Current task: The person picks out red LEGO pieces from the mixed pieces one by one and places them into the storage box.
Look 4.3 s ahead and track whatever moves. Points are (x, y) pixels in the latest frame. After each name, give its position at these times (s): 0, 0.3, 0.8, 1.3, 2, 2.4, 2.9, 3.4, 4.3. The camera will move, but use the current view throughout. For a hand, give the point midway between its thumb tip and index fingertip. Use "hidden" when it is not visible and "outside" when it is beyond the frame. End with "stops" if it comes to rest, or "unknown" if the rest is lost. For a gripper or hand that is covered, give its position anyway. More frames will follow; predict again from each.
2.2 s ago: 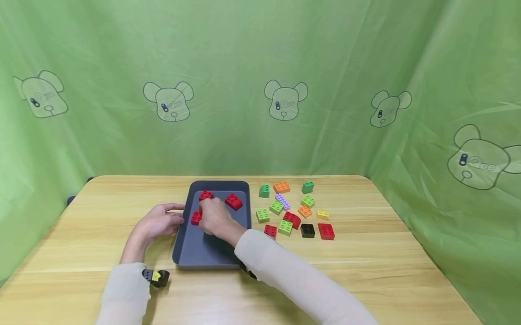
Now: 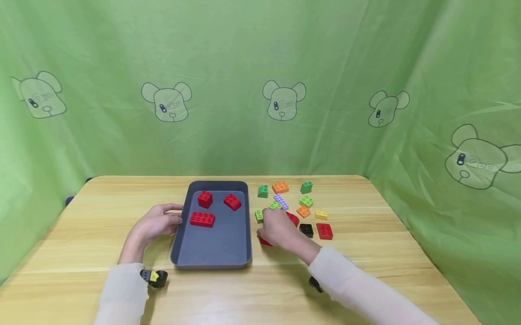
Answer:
red 2x3 LEGO brick: (265, 239) (266, 239) (265, 239) (266, 235) (259, 220) (254, 213) (235, 202) (228, 207) (225, 217)
right hand: (275, 228) (274, 230) (274, 231) (275, 228) (271, 219) (269, 212) (249, 201) (244, 205) (238, 217)

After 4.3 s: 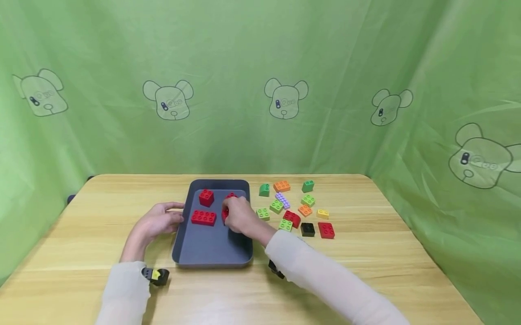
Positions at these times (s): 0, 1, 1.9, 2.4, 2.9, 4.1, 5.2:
red curved LEGO brick: (292, 218) (292, 218) (292, 218) (292, 218) (291, 217) (290, 215) (241, 211)
right hand: (240, 215) (240, 213) (282, 192) (301, 206) (304, 214) (304, 213) (254, 210)

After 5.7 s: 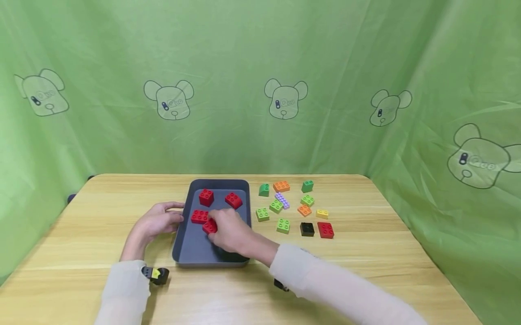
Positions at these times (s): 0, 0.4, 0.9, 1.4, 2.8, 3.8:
red curved LEGO brick: (210, 227) (198, 235) (197, 240) (197, 240) (201, 241) (201, 241)
right hand: (222, 226) (211, 233) (211, 240) (210, 239) (231, 217) (302, 202)

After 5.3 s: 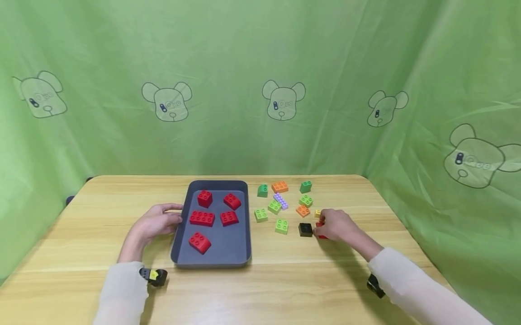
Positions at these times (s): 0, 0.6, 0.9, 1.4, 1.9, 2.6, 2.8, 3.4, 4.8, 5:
red 2x3 LEGO brick: (322, 230) (321, 229) (319, 229) (318, 229) (316, 217) (296, 207) (287, 207) (254, 211) (225, 240) (225, 239)
right hand: (329, 227) (330, 231) (331, 231) (332, 229) (327, 216) (305, 208) (296, 208) (264, 212) (238, 239) (238, 237)

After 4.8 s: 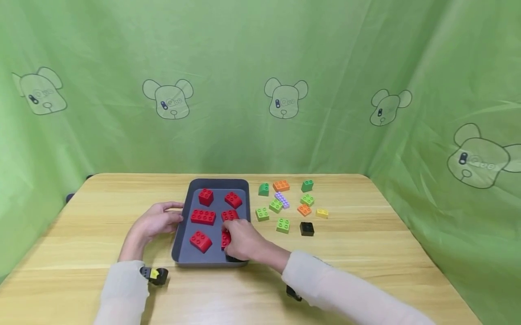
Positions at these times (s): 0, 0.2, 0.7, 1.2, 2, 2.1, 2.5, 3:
right hand: (239, 238) (239, 236) (238, 235) (241, 234) (258, 211) (263, 212) (263, 214) (264, 217)

